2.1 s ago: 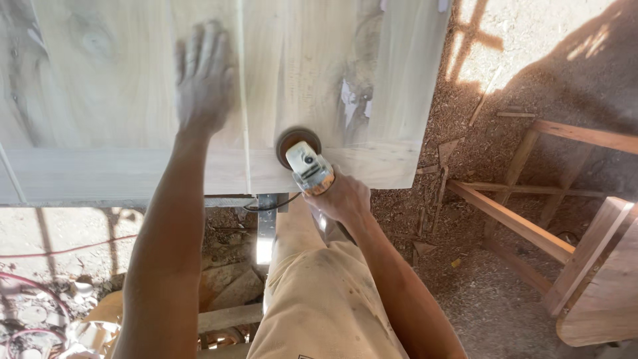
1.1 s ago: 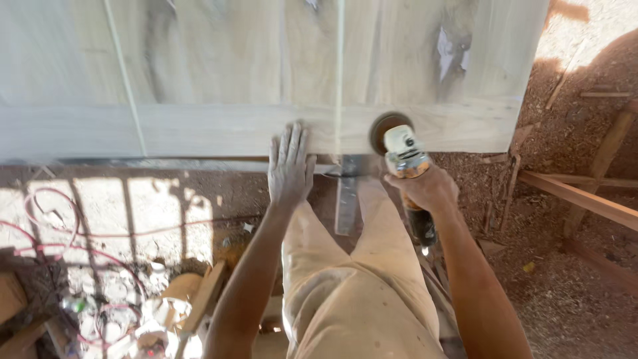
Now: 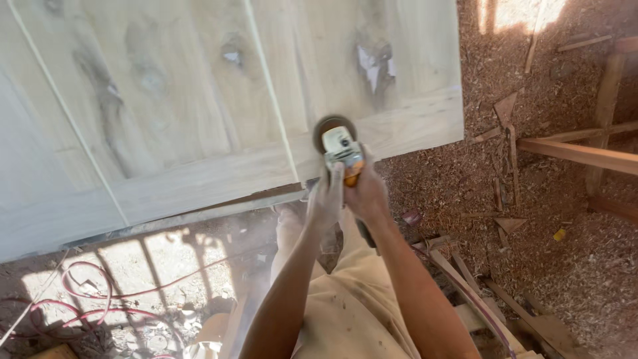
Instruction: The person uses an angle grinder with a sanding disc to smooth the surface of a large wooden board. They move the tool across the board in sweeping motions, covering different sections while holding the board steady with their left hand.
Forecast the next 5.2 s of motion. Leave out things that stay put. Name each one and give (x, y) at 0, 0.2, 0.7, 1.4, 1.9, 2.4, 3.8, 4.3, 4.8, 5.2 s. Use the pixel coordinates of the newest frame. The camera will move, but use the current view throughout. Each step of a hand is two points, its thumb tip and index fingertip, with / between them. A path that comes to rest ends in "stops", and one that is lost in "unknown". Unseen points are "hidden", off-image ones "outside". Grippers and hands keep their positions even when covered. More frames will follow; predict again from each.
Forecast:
orange and grey angle grinder with sanding disc: (348, 173) (435, 164) (402, 92) (408, 157) (370, 189) (144, 234) (298, 190) (48, 261) (96, 222) (302, 179)
left hand: (336, 165)/(331, 164) (434, 151)/(412, 154) (395, 81)/(382, 102) (401, 156)/(381, 156) (358, 186)/(351, 194) (116, 246)/(144, 232) (145, 238)/(123, 219) outside (23, 210)/outside (142, 191)/(121, 168)
right hand: (334, 173)/(366, 145) (417, 158)/(456, 142) (384, 99)/(411, 87) (393, 161)/(419, 152) (349, 190)/(370, 179) (126, 246)/(143, 226) (279, 186)/(292, 175) (31, 276)/(53, 250) (74, 236)/(105, 220) (283, 171)/(307, 168)

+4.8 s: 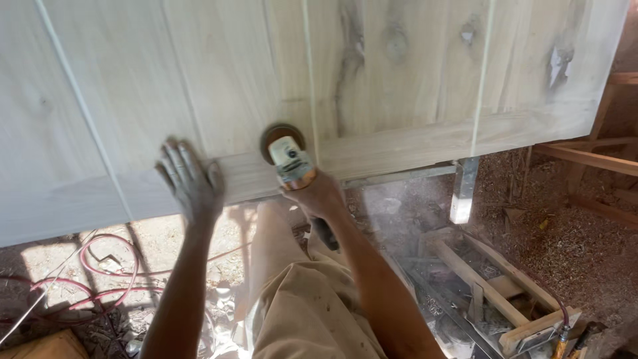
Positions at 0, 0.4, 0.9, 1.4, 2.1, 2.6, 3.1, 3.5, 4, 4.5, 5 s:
orange and grey angle grinder with sanding disc: (298, 179) (488, 158) (476, 171) (166, 208) (269, 216) (477, 183) (555, 156) (408, 191) (145, 224) outside outside
left hand: (209, 159)/(177, 141) (346, 152)/(327, 127) (244, 173)/(214, 156) (50, 230)/(9, 218) (166, 213)/(147, 173) (371, 175)/(387, 144) (394, 167)/(418, 134) (355, 163)/(358, 136) outside outside outside
right hand: (283, 191)/(298, 179) (477, 148)/(484, 148) (466, 162)/(470, 158) (144, 221)/(168, 206) (243, 224)/(263, 217) (465, 166)/(468, 162) (551, 140)/(554, 144) (387, 186)/(401, 175) (118, 242)/(148, 231) outside outside

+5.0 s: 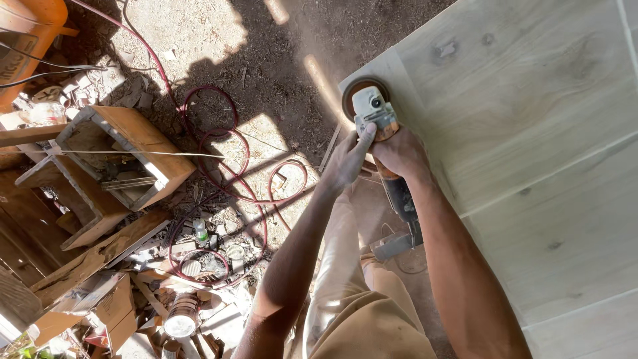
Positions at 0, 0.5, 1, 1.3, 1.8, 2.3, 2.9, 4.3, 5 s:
orange and grey angle grinder with sanding disc: (384, 140) (413, 232) (468, 354) outside (426, 248) (370, 118) (374, 156) outside (368, 106)
left hand: (369, 125)/(370, 135) (412, 224)/(402, 221) (480, 356)/(457, 343) (440, 303)/(449, 277) (363, 96)/(356, 62) (359, 101)/(354, 107) (370, 139)/(365, 139) (442, 239)/(453, 208) (308, 8)/(307, 14)
right hand: (361, 144)/(377, 143) (397, 230)/(405, 226) (456, 343)/(453, 341) outside/(471, 354) (412, 233)/(418, 236) (351, 109)/(366, 119) (356, 151)/(369, 157) (503, 357)/(500, 354) (357, 104)/(378, 116)

